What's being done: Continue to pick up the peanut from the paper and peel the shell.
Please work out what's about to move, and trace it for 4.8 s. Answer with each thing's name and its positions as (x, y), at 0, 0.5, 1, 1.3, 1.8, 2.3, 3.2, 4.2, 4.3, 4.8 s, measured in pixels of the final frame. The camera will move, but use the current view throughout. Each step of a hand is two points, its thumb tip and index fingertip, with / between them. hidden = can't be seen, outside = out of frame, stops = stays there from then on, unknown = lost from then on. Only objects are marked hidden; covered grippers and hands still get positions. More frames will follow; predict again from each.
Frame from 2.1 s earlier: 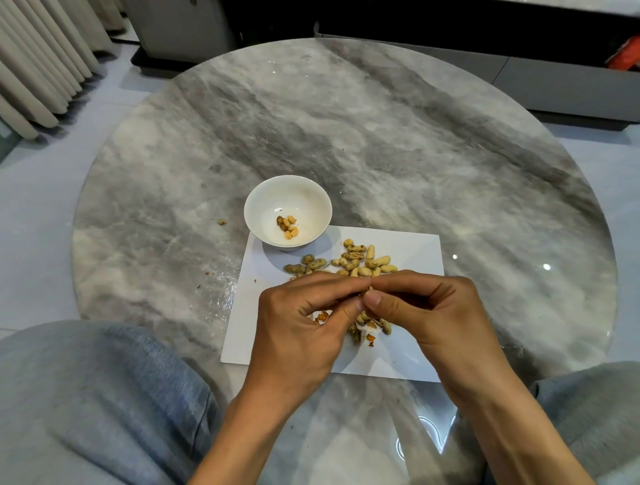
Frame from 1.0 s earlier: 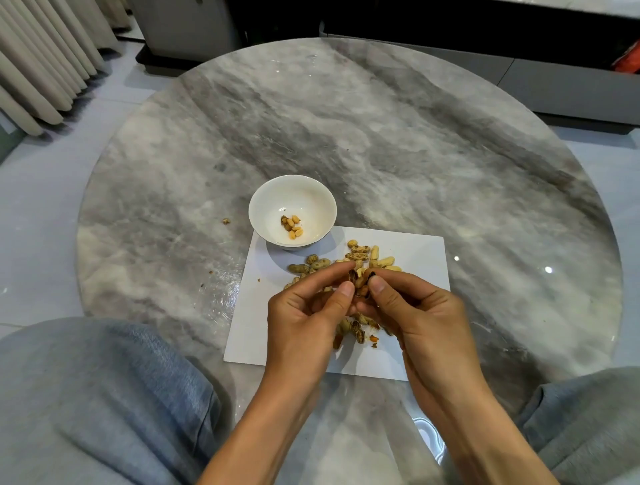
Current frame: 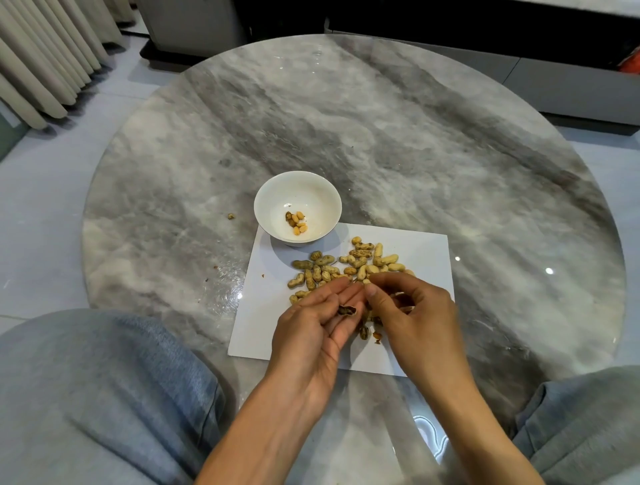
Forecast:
peanut: (347, 310) (336, 314) (337, 321) (358, 302) (369, 289) (377, 294) hidden (376, 286) (376, 286) (371, 291)
left hand: (338, 298)/(350, 280) (328, 286)/(352, 282) (337, 315)/(350, 283) (340, 325)/(352, 278) (350, 291)/(367, 283) (376, 298)/(383, 278) (356, 305)/(375, 295) (371, 293)/(376, 282) (369, 292)/(377, 280) (365, 289)/(378, 286)
right hand: (368, 285)/(366, 278) (368, 286)/(365, 276) (342, 321)/(333, 311) (361, 305)/(363, 304) (372, 300)/(363, 283) (377, 291)/(368, 303) (376, 298)/(361, 302) (372, 285)/(351, 291) (372, 286)/(352, 289) (373, 296)/(360, 290)

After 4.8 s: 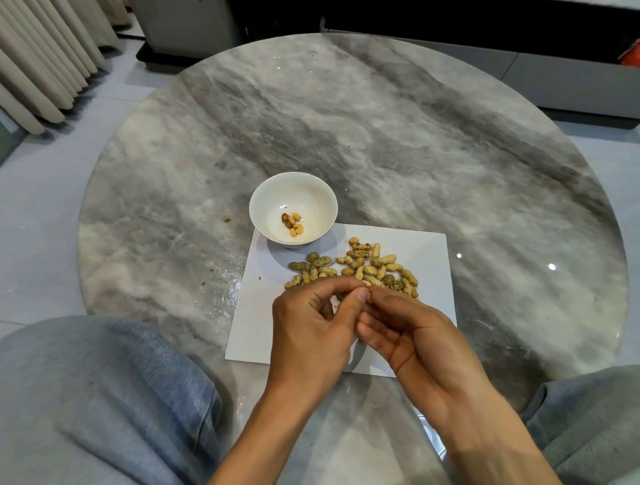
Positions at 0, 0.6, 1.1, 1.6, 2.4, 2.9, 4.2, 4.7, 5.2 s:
peanut: (367, 293) (350, 304) (337, 313) (372, 292) stops
left hand: (361, 291)/(374, 287) (328, 270)/(353, 281) (295, 256)/(347, 258) (375, 308)/(388, 282) (359, 308)/(368, 307) (367, 301)/(372, 288) (372, 301)/(383, 280) (371, 302)/(376, 274) (369, 300)/(378, 278)
right hand: (370, 298)/(356, 292) (383, 311)/(368, 308) (339, 311)/(344, 315) (375, 279)/(368, 306) (373, 287)/(379, 325) (374, 293)/(374, 323) (379, 293)/(365, 300) (375, 291)/(378, 311) (376, 287)/(378, 315)

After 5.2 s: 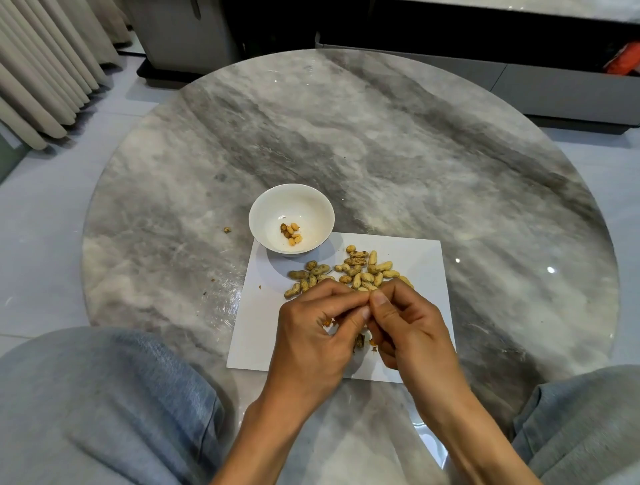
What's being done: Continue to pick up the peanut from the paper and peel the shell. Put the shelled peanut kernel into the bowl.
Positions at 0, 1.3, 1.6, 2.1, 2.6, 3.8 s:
peanut: (369, 302) (357, 303) (345, 309) (327, 318) (297, 230) hidden
left hand: (365, 306)/(374, 285) (352, 301)/(365, 295) (336, 300)/(351, 292) (318, 289)/(342, 286) (249, 184)/(292, 192) (296, 327)/(301, 313)
right hand: (372, 293)/(374, 321) (361, 287)/(360, 325) (367, 285)/(361, 314) (383, 288)/(365, 297) (382, 282)/(367, 296) (348, 344)/(351, 336)

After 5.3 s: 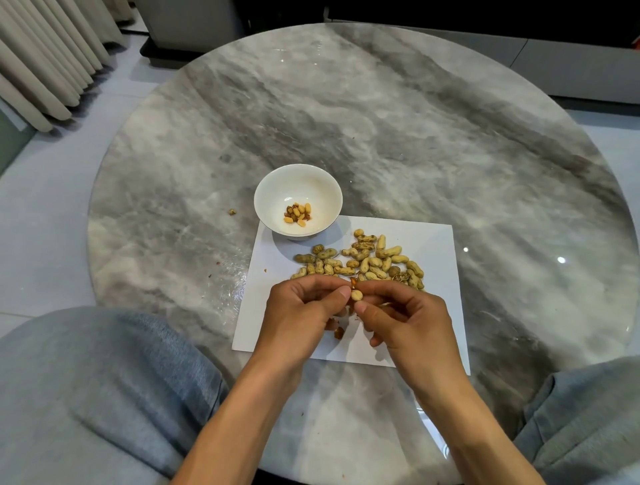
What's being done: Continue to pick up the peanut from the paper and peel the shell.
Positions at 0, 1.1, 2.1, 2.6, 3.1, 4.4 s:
small peanut: (356, 294) (366, 282) (338, 308) (334, 310) (367, 295) hidden
left hand: (349, 290)/(353, 286) (362, 289)/(366, 267) (347, 286)/(361, 270) (317, 269)/(353, 275) (367, 298)/(379, 278) (369, 295)/(376, 282)
right hand: (356, 305)/(353, 291) (378, 289)/(367, 281) (365, 289)/(361, 273) (339, 312)/(330, 299) (372, 290)/(362, 306) (378, 294)/(356, 291)

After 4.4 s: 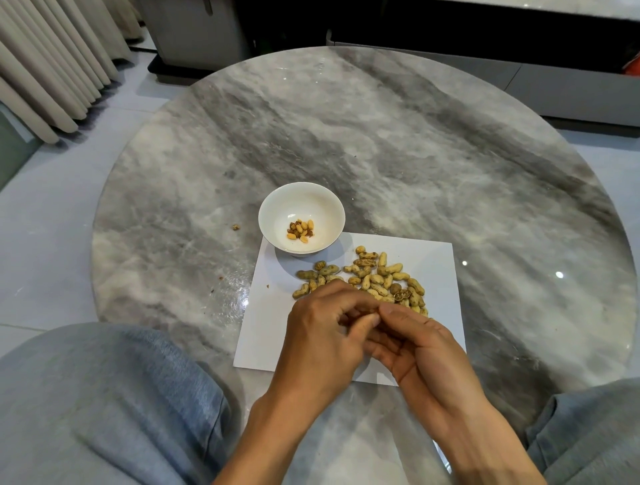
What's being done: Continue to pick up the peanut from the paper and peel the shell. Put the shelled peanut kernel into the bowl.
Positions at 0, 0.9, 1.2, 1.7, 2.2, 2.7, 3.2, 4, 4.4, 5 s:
small peanut: hidden (375, 310) (366, 309) (363, 313) (374, 260) hidden hidden hidden hidden hidden
peanut in shell: hidden hidden hidden hidden (318, 330) (329, 326) (339, 322) (358, 301) (362, 300) (371, 293)
left hand: (371, 313)/(379, 301) (377, 312)/(382, 296) (375, 313)/(373, 306) (371, 316)/(376, 298) (290, 279)/(303, 265) (322, 324)/(330, 312) (334, 320)/(340, 317) (353, 301)/(359, 293) (343, 295)/(357, 292) (363, 299)/(372, 278)
right hand: (381, 313)/(358, 309) (383, 311)/(382, 301) (382, 303)/(368, 307) (380, 300)/(354, 304) (393, 229)/(355, 229) (391, 273)/(368, 273) (346, 326)/(336, 306) (357, 310)/(345, 292) (369, 307)/(357, 304) (373, 300)/(359, 288)

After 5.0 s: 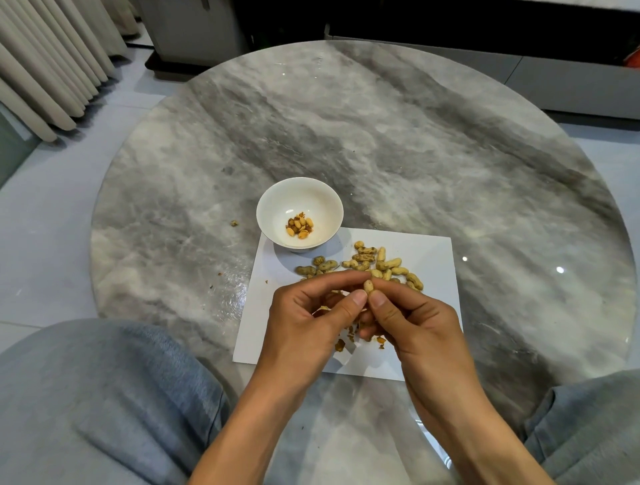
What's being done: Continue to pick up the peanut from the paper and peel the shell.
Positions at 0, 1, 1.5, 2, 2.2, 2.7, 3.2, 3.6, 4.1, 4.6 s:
peanut in shell: (368, 287) (371, 282) (379, 287) (377, 280) (380, 275) (384, 280) (376, 267) (378, 268) (351, 284) (333, 299)
left hand: (361, 294)/(370, 272) (381, 285)/(391, 295) (378, 292)/(382, 261) (376, 289)/(384, 264) (378, 284)/(388, 259) (381, 290)/(389, 261) (377, 278)/(381, 257) (370, 271)/(371, 244) (347, 266)/(364, 268) (329, 263)/(360, 271)
right hand: (370, 294)/(356, 282) (360, 294)/(343, 295) (390, 286)/(368, 268) (381, 279)/(374, 274) (383, 278)/(378, 277) (382, 286)/(390, 295) (381, 273)/(375, 270) (390, 268)/(375, 265) (354, 285)/(345, 277) (367, 279)/(360, 273)

